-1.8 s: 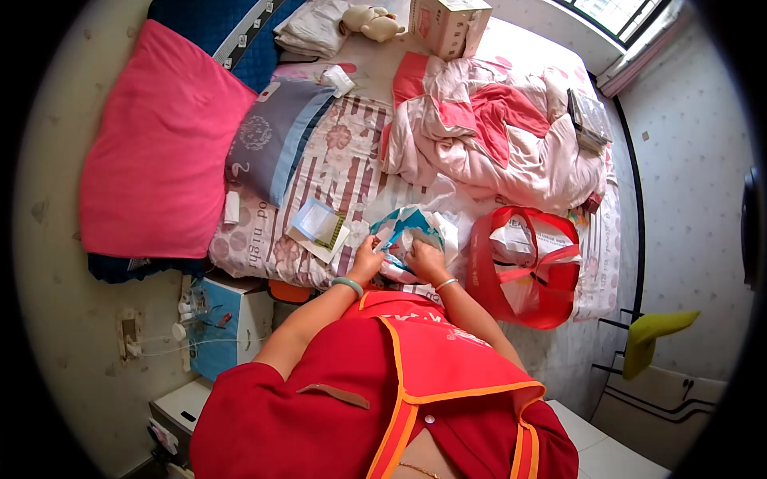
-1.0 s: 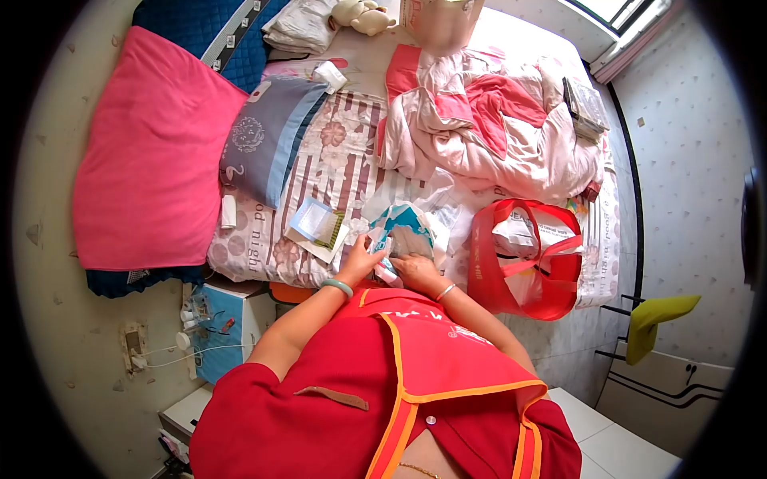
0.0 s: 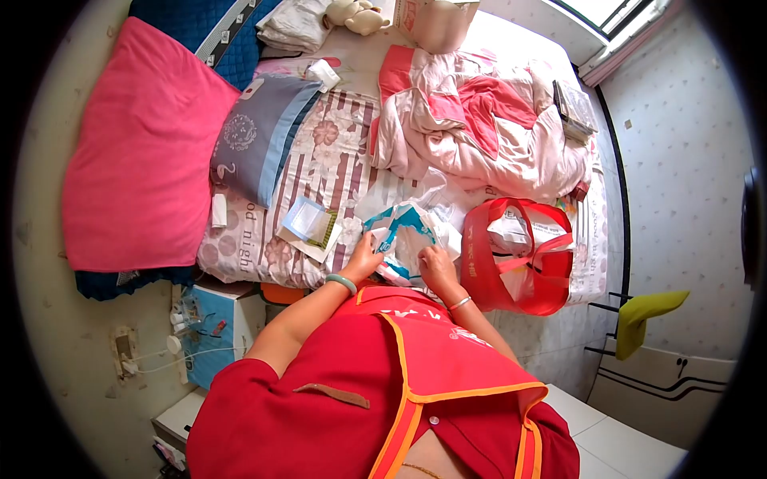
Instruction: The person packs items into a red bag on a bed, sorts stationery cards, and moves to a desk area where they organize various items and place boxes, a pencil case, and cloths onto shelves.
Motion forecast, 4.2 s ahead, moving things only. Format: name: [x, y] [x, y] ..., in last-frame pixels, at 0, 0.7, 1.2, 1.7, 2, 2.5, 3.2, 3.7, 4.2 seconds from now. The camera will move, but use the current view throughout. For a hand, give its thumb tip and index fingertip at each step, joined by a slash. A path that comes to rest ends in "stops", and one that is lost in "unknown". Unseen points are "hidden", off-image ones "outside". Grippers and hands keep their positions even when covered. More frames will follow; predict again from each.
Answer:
white and teal plastic bag: [405, 237] [400, 242] [390, 244] [375, 240] [374, 243] [377, 242] [379, 243] stops
left hand: [382, 252]/[378, 233] [373, 254]/[368, 234] [364, 242]/[348, 225] [384, 266]/[372, 252] [366, 259]/[357, 258] [371, 256]/[359, 250] [371, 254]/[361, 232] [373, 255]/[365, 234] [391, 264]/[396, 249]
right hand: [422, 262]/[422, 255] [419, 252]/[430, 244] [409, 257]/[405, 245] [393, 265]/[384, 243] [385, 269]/[380, 252] [386, 264]/[383, 250] [395, 258]/[393, 250] [397, 260]/[398, 256] [423, 252]/[431, 241]

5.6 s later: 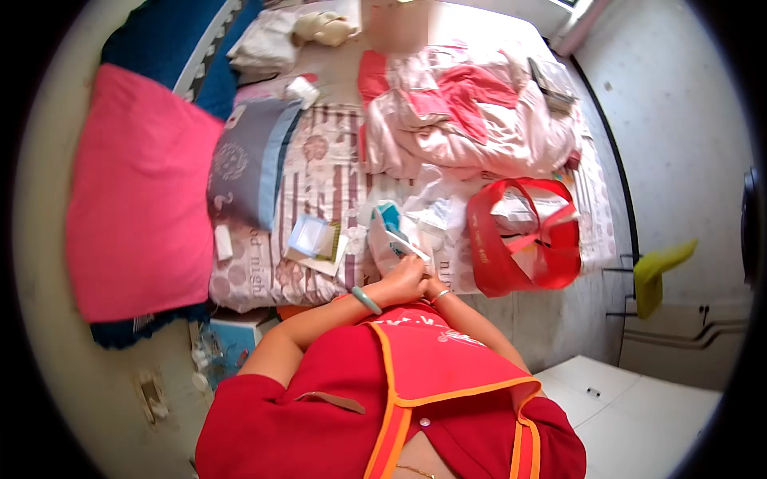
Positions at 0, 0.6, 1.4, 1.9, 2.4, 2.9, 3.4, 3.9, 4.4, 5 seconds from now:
white and teal plastic bag: [393, 237] [552, 227] [628, 256] [613, 256] [605, 255] [602, 249] [568, 260] [558, 244] [540, 247] [543, 251]
red tote bag: [524, 237] [524, 237] [518, 218] [504, 221] [509, 221] [518, 227] [540, 231] [552, 233] [548, 232] [585, 226]
left hand: [424, 280]/[418, 271] [520, 281]/[546, 255] [556, 275]/[557, 263] [528, 282]/[528, 267] [510, 241]/[506, 240] [519, 259]/[518, 255] [537, 264]/[542, 251] [528, 284]/[527, 278] [523, 282]/[524, 278] [581, 262]/[576, 259]
right hand: [397, 266]/[398, 257] [566, 276]/[567, 265] [647, 271]/[646, 258] [628, 266]/[626, 254] [620, 265]/[619, 251] [615, 255]/[613, 251] [555, 282]/[558, 268] [546, 257]/[544, 255] [517, 264]/[519, 255] [513, 273]/[514, 271]

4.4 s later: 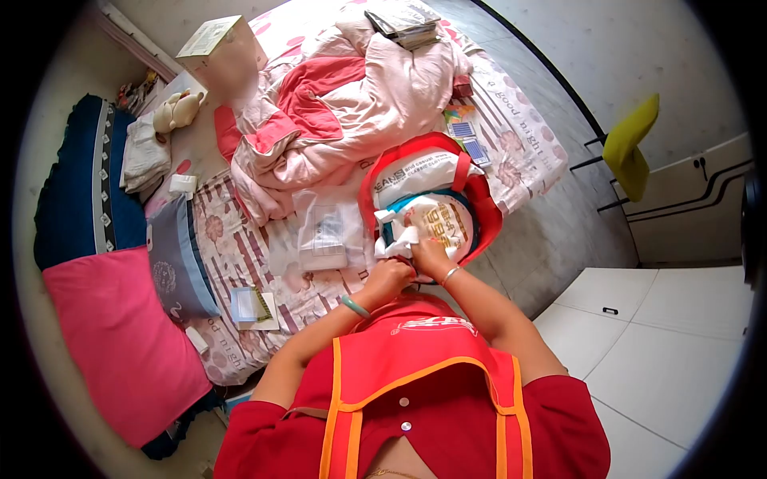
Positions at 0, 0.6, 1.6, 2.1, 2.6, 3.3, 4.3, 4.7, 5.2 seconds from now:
left hand: [411, 283]/[412, 278] [424, 266]/[420, 262] [442, 206]/[447, 181] [440, 199]/[444, 180] [421, 220]/[426, 203] [420, 228]/[408, 225] [279, 281]/[265, 265] [231, 232]/[220, 218] [184, 182]/[167, 175]
right hand: [415, 255]/[413, 242] [410, 269]/[413, 265] [431, 244]/[436, 208] [460, 218]/[453, 200] [485, 214]/[485, 208] [464, 193]/[462, 190] [273, 265]/[270, 258] [242, 224]/[233, 216] [247, 231]/[239, 212]

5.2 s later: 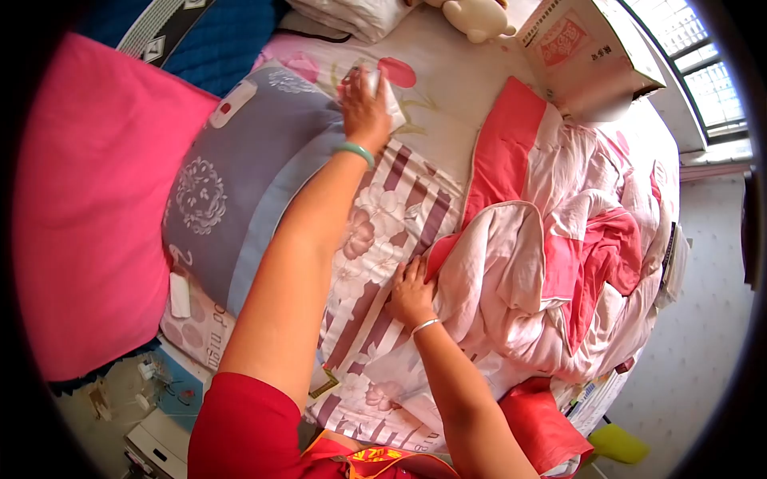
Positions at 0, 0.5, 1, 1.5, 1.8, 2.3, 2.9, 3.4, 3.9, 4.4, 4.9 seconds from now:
white toilet paper roll: [383, 102] [420, 228] [411, 317] outside outside outside outside outside outside outside outside
left hand: [387, 111]/[383, 69] [414, 237]/[410, 224] [403, 371]/[395, 357] outside unknown
right hand: [391, 298]/[407, 261] [391, 294]/[405, 265] [458, 353]/[435, 332] outside unknown

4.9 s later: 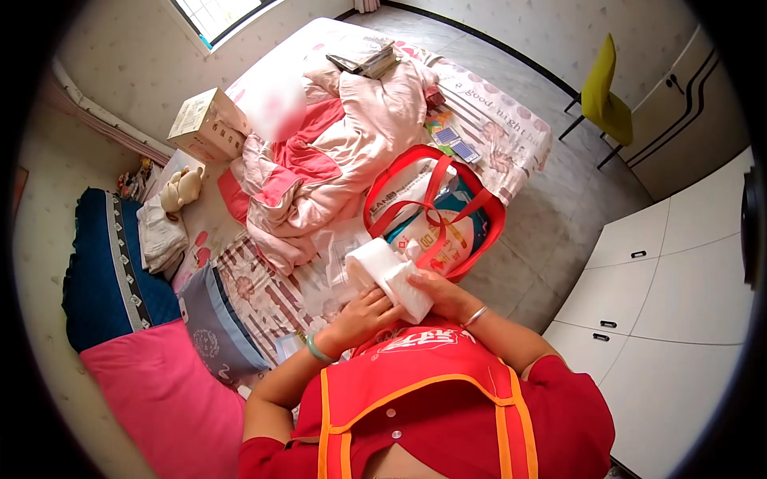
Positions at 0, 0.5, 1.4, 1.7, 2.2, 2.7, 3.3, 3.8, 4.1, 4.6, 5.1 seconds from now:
white toilet paper roll: [388, 277] [368, 259] [401, 277] [415, 280] [412, 281] [457, 240] [476, 225] [458, 238] [447, 237] [392, 235] [389, 224]
left hand: [390, 319]/[402, 305] [342, 254]/[312, 238] [399, 295]/[384, 264] [414, 319]/[416, 298] [410, 292]/[406, 277] [459, 245]/[447, 220] [472, 239]/[471, 217] [452, 254]/[452, 230] [446, 257]/[445, 232] [399, 253]/[381, 230] [391, 236]/[374, 215]
right hand: [409, 274]/[392, 278] [393, 281]/[380, 254] [423, 251]/[417, 253] [419, 255]/[420, 259] [419, 258]/[402, 261] [469, 250]/[468, 242] [480, 206]/[474, 201] [473, 207]/[470, 204] [462, 217]/[457, 210] [412, 235]/[400, 227] [433, 243]/[415, 236]

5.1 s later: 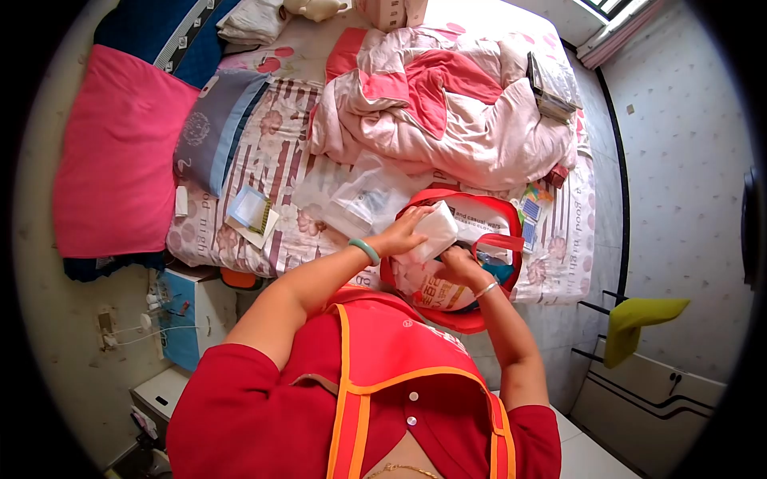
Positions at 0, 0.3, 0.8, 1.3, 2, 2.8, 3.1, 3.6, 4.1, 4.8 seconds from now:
white and teal plastic bag: [437, 284] [449, 282] [459, 279] [435, 270] [432, 260] [439, 272] [439, 272] [439, 272] [439, 272] [456, 284]
white toilet paper roll: [436, 230] [443, 223] [449, 253] hidden hidden hidden hidden hidden hidden hidden
translucent plastic pouch with items: [366, 199] [366, 199] [366, 199] [366, 199] [375, 206] [322, 260] [301, 276] [330, 320] [447, 294] [512, 288]
left hand: [425, 239]/[435, 210] [430, 231]/[444, 208] [436, 255]/[451, 248] [432, 253]/[436, 249] [363, 189]/[348, 170] [300, 243]/[315, 244] [283, 256]/[283, 216] [288, 299]/[308, 285] [424, 285]/[436, 274] [444, 286]/[447, 254]
right hand: [441, 276]/[437, 255] [436, 296]/[438, 289] [451, 290]/[446, 281] [442, 262]/[439, 251] [426, 259]/[423, 246] [298, 289]/[315, 244] [283, 325]/[301, 287] [316, 307]/[318, 292] [443, 318]/[439, 292] [504, 300]/[518, 300]

